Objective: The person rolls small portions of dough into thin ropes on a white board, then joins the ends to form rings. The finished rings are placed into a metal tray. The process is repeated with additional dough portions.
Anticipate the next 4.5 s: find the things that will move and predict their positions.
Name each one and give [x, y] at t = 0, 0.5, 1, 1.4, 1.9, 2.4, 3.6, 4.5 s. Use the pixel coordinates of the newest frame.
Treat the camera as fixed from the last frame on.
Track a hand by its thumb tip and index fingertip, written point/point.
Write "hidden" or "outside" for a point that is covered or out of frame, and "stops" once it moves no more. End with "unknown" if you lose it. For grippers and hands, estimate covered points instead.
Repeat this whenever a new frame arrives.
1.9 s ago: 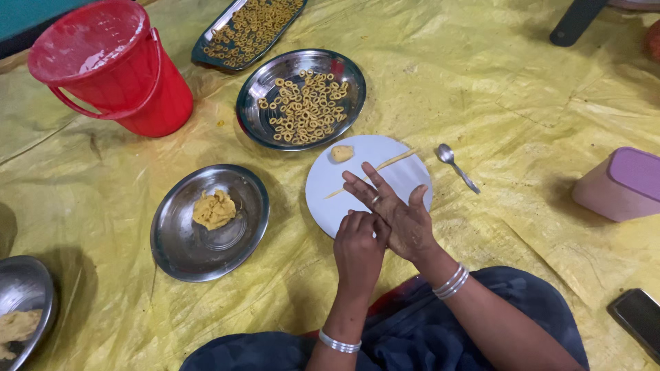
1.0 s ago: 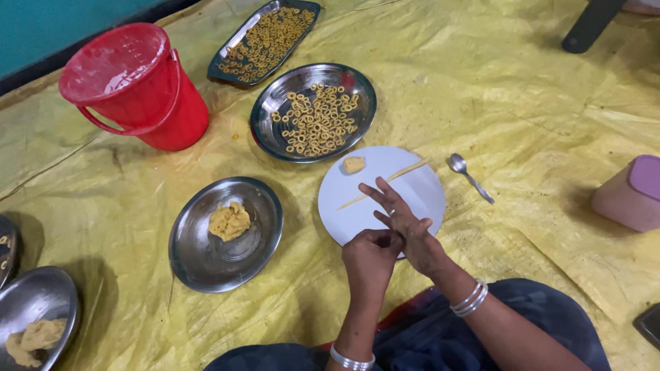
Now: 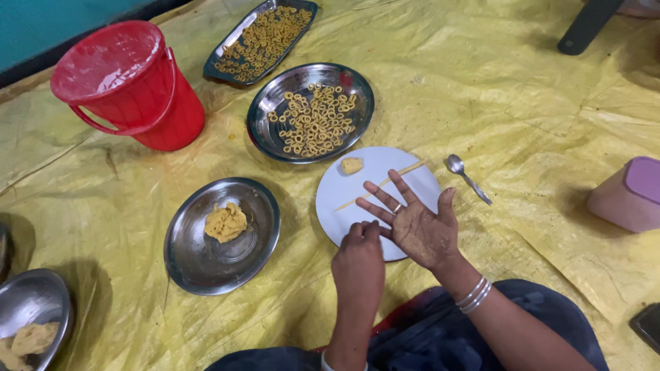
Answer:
left hand: [375, 239]/[375, 231] [365, 231]/[365, 223] [399, 234]/[393, 227] [391, 228]/[390, 223] [397, 230]/[390, 221] [402, 230]/[389, 218] [392, 229]/[382, 225] [392, 234]/[389, 224]
right hand: [456, 189]/[387, 174] [443, 186]/[379, 177] [436, 191]/[372, 186] [440, 192]/[374, 186] [437, 196]/[371, 182] [439, 197]/[372, 181] [433, 205]/[365, 191] [417, 217]/[363, 195]

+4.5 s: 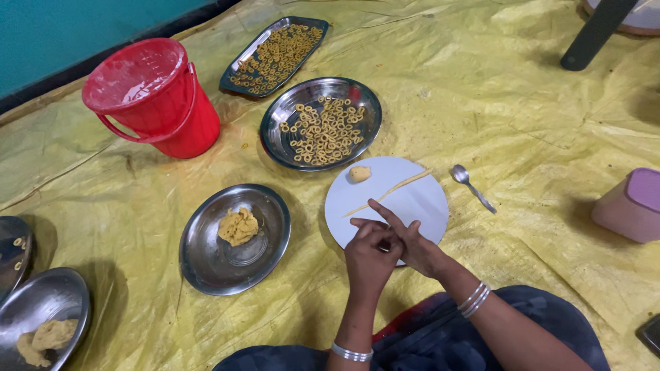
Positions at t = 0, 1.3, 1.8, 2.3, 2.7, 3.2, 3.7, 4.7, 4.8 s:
left hand: [398, 239]/[395, 230] [391, 241]/[388, 233] [382, 296]/[372, 289] [387, 237]/[374, 221] [400, 239]/[386, 236] [369, 236]/[381, 232] [381, 227]/[380, 236] [356, 237]/[361, 225] [362, 245]/[363, 232]
right hand: [422, 222]/[370, 202] [417, 224]/[367, 207] [437, 204]/[384, 187] [440, 192]/[372, 187] [425, 216]/[365, 208] [430, 215]/[365, 209] [403, 239]/[354, 222] [428, 210]/[358, 211] [430, 206]/[358, 209]

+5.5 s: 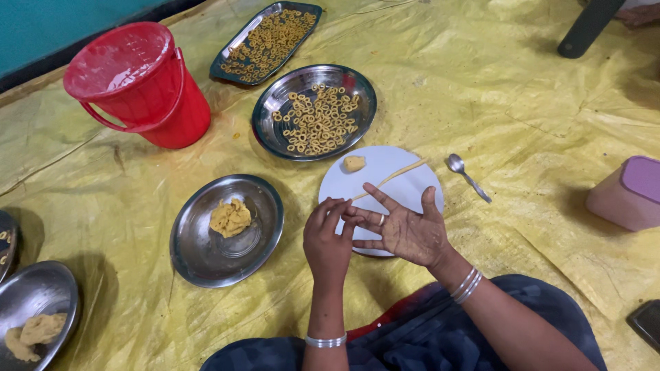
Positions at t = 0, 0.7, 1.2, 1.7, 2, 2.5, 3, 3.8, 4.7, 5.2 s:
left hand: [353, 219]/[348, 204] [349, 216]/[349, 208] [344, 223]/[348, 198] [365, 219]/[349, 197] [352, 214]/[354, 210] [346, 215]/[333, 200] [298, 216]/[328, 190] [389, 236]/[386, 207] [408, 231]/[406, 222] [424, 238]/[418, 227]
right hand: [435, 184]/[363, 185] [428, 189]/[360, 190] [425, 188]/[360, 189] [437, 184]/[369, 181] [428, 190]/[367, 186] [400, 216]/[363, 199] [359, 310]/[342, 259] [390, 213]/[389, 185] [429, 181]/[372, 177] [428, 182]/[372, 175]

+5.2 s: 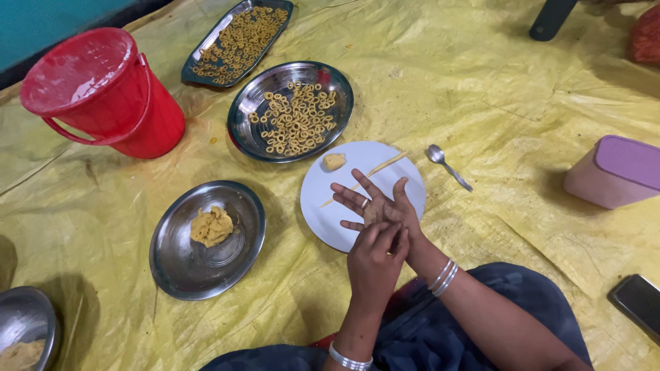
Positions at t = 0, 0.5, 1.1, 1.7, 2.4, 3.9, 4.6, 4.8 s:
left hand: [406, 233]/[399, 223] [407, 232]/[401, 221] [415, 242]/[408, 225] [363, 230]/[363, 224] [402, 246]/[398, 240] [396, 238]/[393, 233] [374, 227]/[366, 213] [371, 227]/[364, 219]
right hand: [406, 176]/[351, 173] [409, 176]/[354, 174] [410, 174]/[356, 172] [438, 160]/[379, 152] [420, 173]/[364, 168] [429, 171]/[372, 163] [411, 181]/[349, 175] [405, 185]/[343, 181]

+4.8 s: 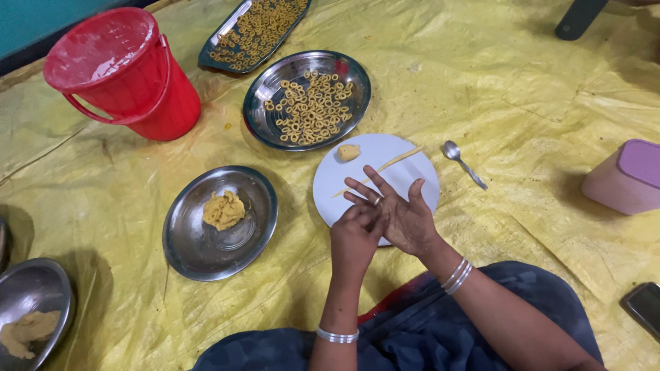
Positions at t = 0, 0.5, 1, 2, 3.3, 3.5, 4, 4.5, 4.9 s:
left hand: [386, 217]/[379, 209] [382, 218]/[378, 209] [388, 221]/[381, 210] [381, 215]/[375, 209] [385, 219]/[376, 216] [351, 206]/[362, 213] [323, 217]/[346, 203] [287, 226]/[300, 211] [282, 231]/[288, 220]
right hand: [425, 176]/[361, 169] [426, 176]/[362, 170] [425, 179]/[363, 170] [429, 178]/[363, 169] [434, 178]/[365, 170] [426, 182]/[376, 162] [372, 232]/[369, 187] [374, 237]/[396, 205] [394, 198]/[422, 172]

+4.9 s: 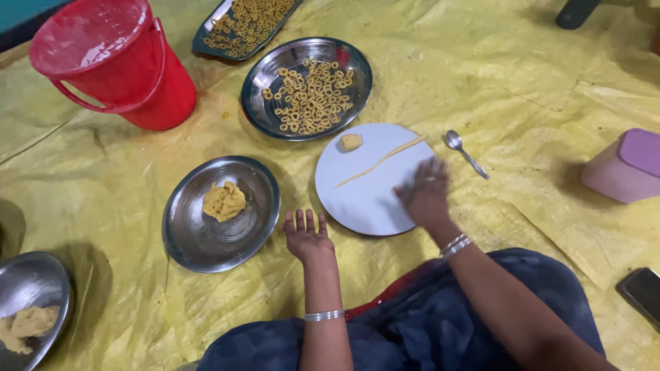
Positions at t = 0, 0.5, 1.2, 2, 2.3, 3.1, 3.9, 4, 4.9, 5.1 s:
thin yellow dough rope: [381, 161] [381, 161] [381, 161] [366, 163] [368, 179] [365, 175] [364, 175] [363, 175] [367, 175] [362, 181]
left hand: [282, 225]/[288, 214] [282, 223]/[287, 214] [288, 215]/[292, 206] [287, 211]/[290, 203] [289, 210]/[293, 202] [286, 212]/[289, 203] stops
right hand: [394, 191]/[421, 165] [380, 205]/[387, 185] [374, 206]/[396, 178] [336, 209]/[348, 176] [334, 221]/[349, 188] [323, 211]/[328, 180] [323, 223]/[330, 187] [332, 221]/[338, 184] [335, 207]/[348, 171] [342, 222]/[346, 188]

